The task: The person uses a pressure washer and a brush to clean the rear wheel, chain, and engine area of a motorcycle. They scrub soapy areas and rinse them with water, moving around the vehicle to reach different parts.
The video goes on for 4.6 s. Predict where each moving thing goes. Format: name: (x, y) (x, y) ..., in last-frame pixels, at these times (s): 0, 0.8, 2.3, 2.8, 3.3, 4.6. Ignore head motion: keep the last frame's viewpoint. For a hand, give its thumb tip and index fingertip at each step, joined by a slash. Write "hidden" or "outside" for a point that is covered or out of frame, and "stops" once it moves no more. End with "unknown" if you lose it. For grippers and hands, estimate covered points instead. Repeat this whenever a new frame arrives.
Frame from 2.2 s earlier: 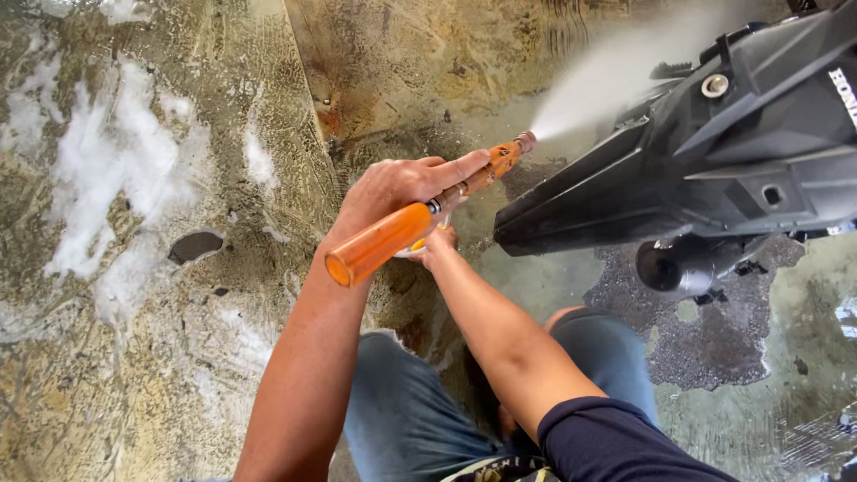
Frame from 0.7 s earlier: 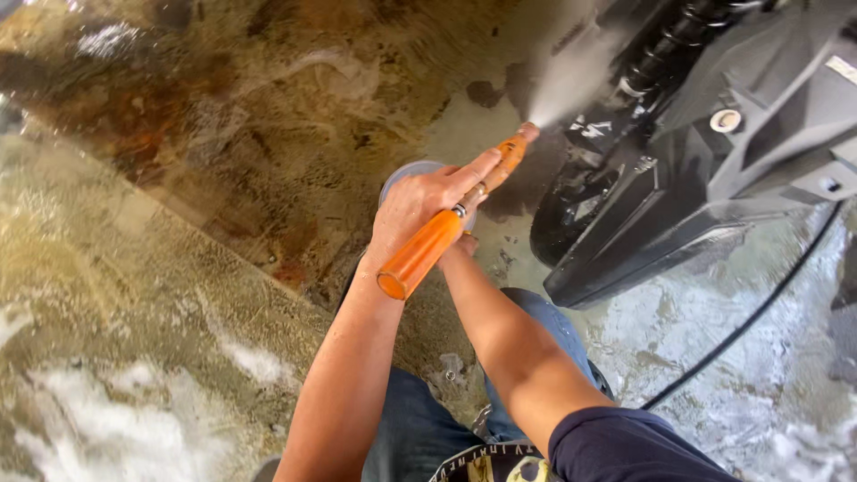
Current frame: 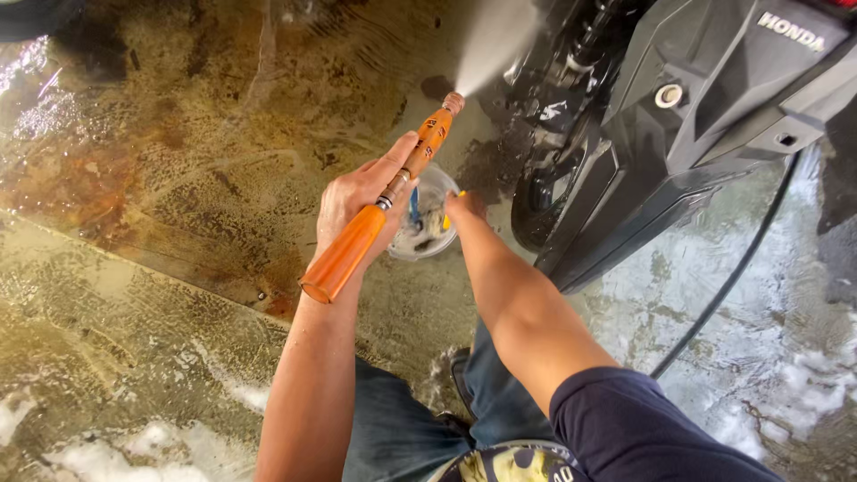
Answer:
orange pressure washer gun: (384, 202) (363, 138) (380, 122) (378, 129) (372, 122) (337, 135)
yellow-handled brush: (451, 214) (456, 176) (562, 139) (575, 118) (547, 161) (513, 146)
clear plastic tub of soapy water: (418, 214) (420, 195) stops
left hand: (413, 184)/(409, 134) (380, 130)/(386, 89) (406, 116)/(413, 81) (401, 128)/(408, 94) (398, 119)/(405, 83) (363, 129)/(365, 93)
right hand: (447, 195)/(462, 204) (452, 175)/(456, 157) (558, 126)/(566, 124) (541, 147)/(547, 146) (544, 153)/(550, 150) (496, 161)/(499, 159)

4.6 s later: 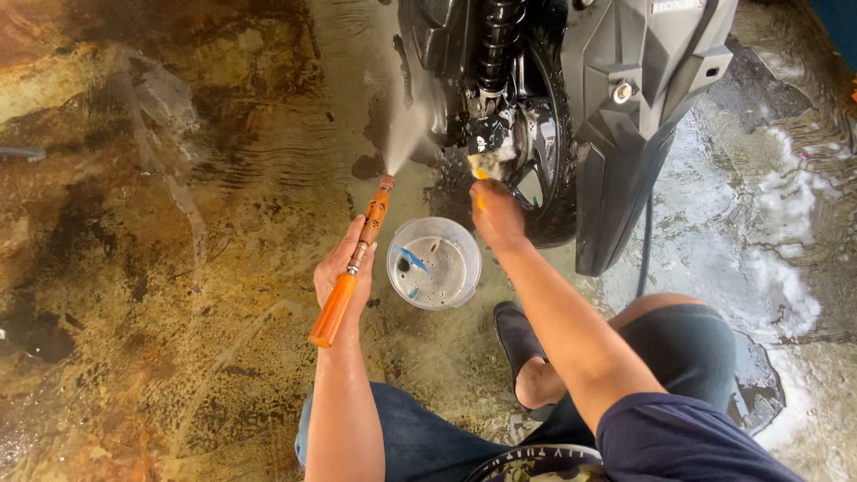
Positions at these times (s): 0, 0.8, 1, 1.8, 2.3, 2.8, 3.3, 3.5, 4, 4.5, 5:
orange pressure washer gun: (355, 265) (381, 265) (384, 261) (396, 253) (388, 258) (384, 262) (391, 263) (389, 264) (381, 261) stops
yellow-handled brush: (482, 175) (467, 272) (474, 280) (517, 159) (520, 176) (486, 185) (498, 181) (514, 181) (523, 135) (522, 100) (518, 138)
clear plastic tub of soapy water: (434, 264) (436, 264) (442, 269) (457, 275) stops
left hand: (371, 246)/(357, 217) (399, 249)/(388, 221) (402, 246)/(391, 216) (410, 244)/(400, 214) (405, 246)/(396, 217) (399, 249)/(390, 221) (406, 249)/(398, 221) (406, 247)/(397, 219) (399, 248)/(389, 219) stops
right hand: (476, 195)/(477, 192) (469, 265)/(482, 247) (478, 273)/(489, 252) (504, 172)/(507, 167) (513, 185)/(512, 184) (462, 201)/(467, 195) (493, 196)/(491, 192) (505, 179)/(505, 177) (510, 123)/(513, 121) (513, 121)/(513, 118) (506, 140)/(509, 139)

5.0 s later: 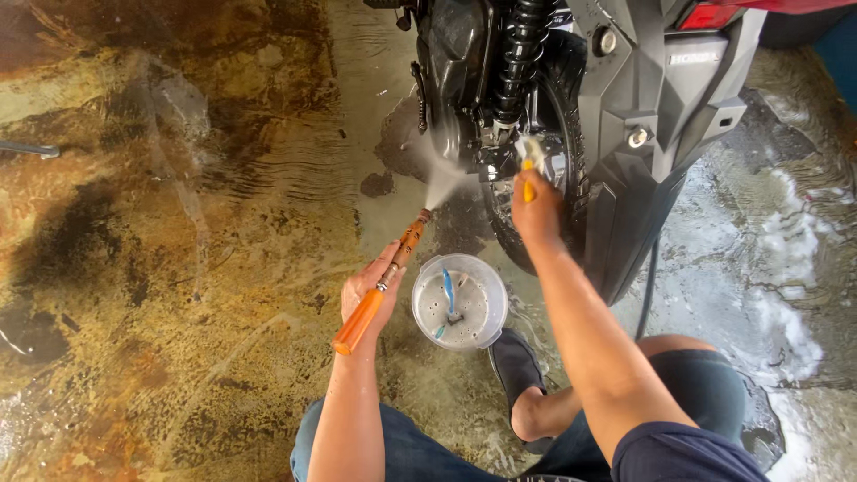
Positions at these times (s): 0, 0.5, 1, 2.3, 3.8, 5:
orange pressure washer gun: (383, 285) (378, 282) (369, 290) (362, 300) stops
yellow-handled brush: (528, 169) (494, 146) (436, 148) (497, 239) (469, 210) (458, 196)
left hand: (403, 272)/(393, 242) (398, 270)/(386, 242) (388, 278)/(376, 249) (394, 276)/(384, 241) (376, 291)/(364, 261) (377, 288)/(365, 259)
right hand: (516, 169)/(518, 169) (486, 166)/(482, 160) (444, 162)/(430, 151) (491, 237)/(493, 230) (449, 231)/(451, 232) (452, 219)/(453, 218)

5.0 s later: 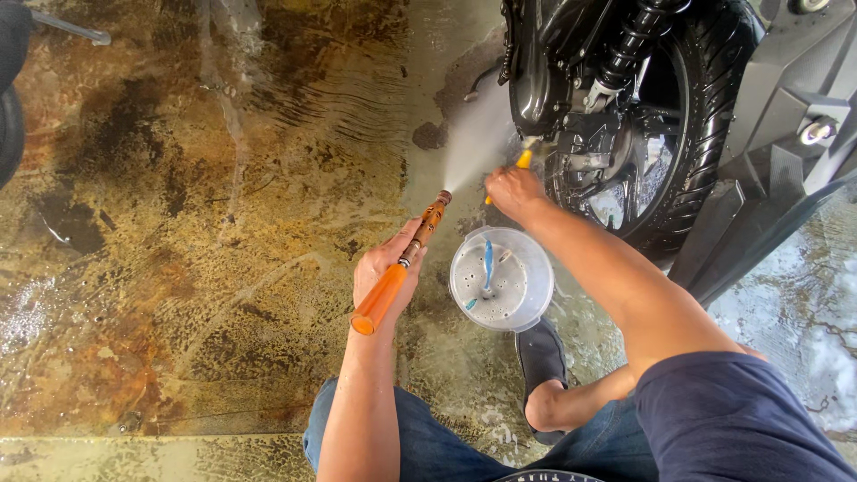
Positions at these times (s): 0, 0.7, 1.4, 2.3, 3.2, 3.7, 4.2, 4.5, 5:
orange pressure washer gun: (404, 262) (401, 265) (399, 261) (385, 256) (391, 257) (424, 290) (453, 299) (446, 286) (482, 290)
yellow-handled brush: (520, 165) (534, 176) (528, 177) (566, 194) (553, 202) (557, 240) (541, 246) (538, 243) (517, 271)
left hand: (423, 250)/(416, 216) (421, 254)/(414, 218) (422, 252)/(414, 215) (413, 245)/(402, 208) (421, 244)/(414, 206) (462, 271)/(465, 230) (478, 288)/(487, 248) (464, 273)/(468, 229) (502, 274)/(513, 232)
right hand: (506, 189)/(508, 188) (507, 194)/(508, 194) (496, 205)/(497, 203) (545, 201)/(551, 198) (534, 207)/(539, 206) (543, 245)/(545, 240) (524, 248)/(528, 244) (520, 251)/(523, 246) (503, 266)/(512, 268)

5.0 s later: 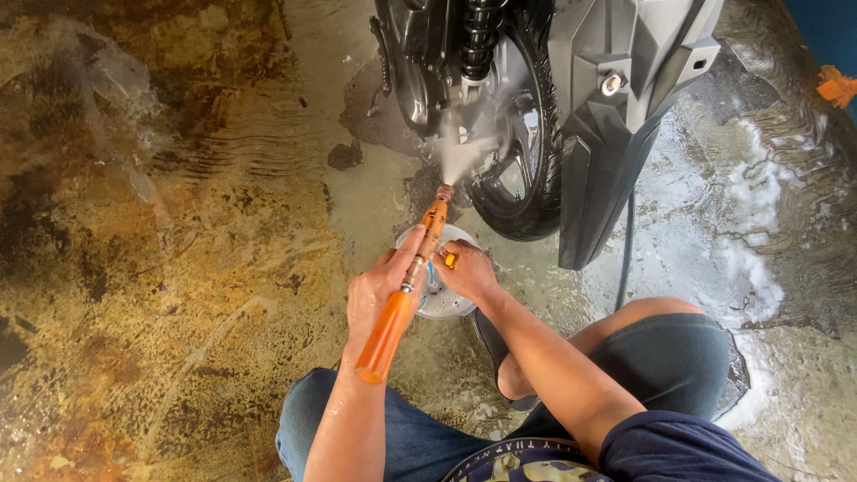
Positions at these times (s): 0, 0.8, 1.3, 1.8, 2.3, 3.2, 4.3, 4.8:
orange pressure washer gun: (407, 285) (369, 265) (360, 274) (345, 285) (342, 289) (347, 280) stops
yellow-handled brush: (450, 260) (472, 152) (423, 102) (421, 155) (443, 163) (456, 176) (505, 138) (503, 129)
left hand: (422, 265)/(419, 226) (382, 253)/(372, 220) (373, 259)/(363, 225) (361, 270)/(348, 240) (357, 275)/(343, 242) (365, 264)/(350, 233) (376, 260)/(363, 228) (375, 260)/(361, 227)
right hand: (436, 259)/(446, 258) (483, 159)/(486, 152) (432, 101)/(436, 97) (422, 176)/(420, 164) (443, 193)/(442, 187) (441, 203)/(442, 193) (494, 147)/(500, 143) (489, 140)/(492, 134)

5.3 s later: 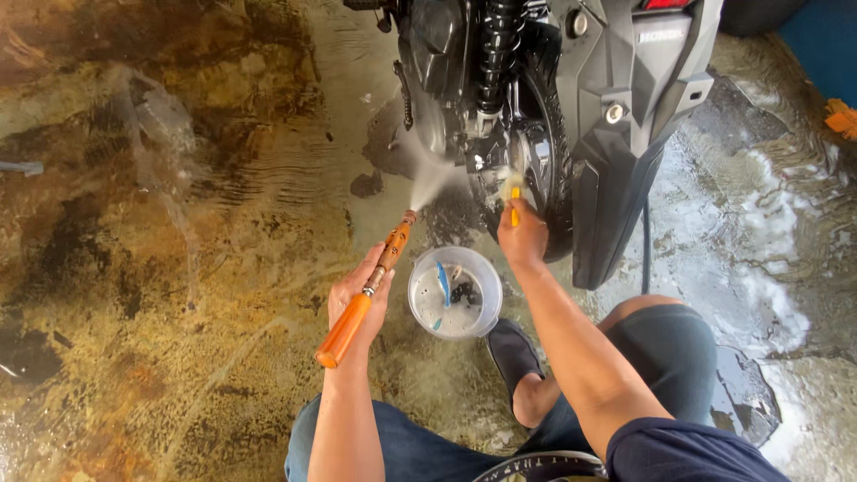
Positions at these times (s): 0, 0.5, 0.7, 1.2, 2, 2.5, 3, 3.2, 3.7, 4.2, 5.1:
orange pressure washer gun: (368, 289) (378, 284) (377, 286) (371, 280) (365, 285) (361, 294) (413, 311) (423, 311) (433, 303) (423, 296) (341, 237)
yellow-handled brush: (516, 197) (523, 191) (522, 150) (518, 175) (516, 187) (510, 225) (496, 232) (474, 247) (487, 282) (485, 300) (387, 233)
clear plastic tub of soapy water: (454, 292) (454, 292) (454, 292) (454, 292) (454, 292) (454, 292) (454, 292) (454, 292) (454, 292) (458, 292) (363, 258)
left hand: (392, 275)/(379, 245) (398, 269)/(386, 239) (398, 270)/(385, 240) (393, 269)/(382, 240) (388, 268)/(375, 239) (388, 267)/(373, 237) (440, 292)/(439, 252) (441, 294)/(441, 257) (449, 296)/(450, 265) (433, 287)/(436, 257) (361, 224)/(367, 184)
right hand: (508, 193)/(513, 188) (514, 193)/(518, 189) (513, 170)/(515, 166) (511, 168)/(514, 164) (506, 197)/(509, 188) (503, 243)/(508, 236) (492, 236)/(493, 235) (483, 247)/(475, 243) (494, 262)/(517, 253) (486, 285)/(494, 277) (382, 232)/(386, 218)

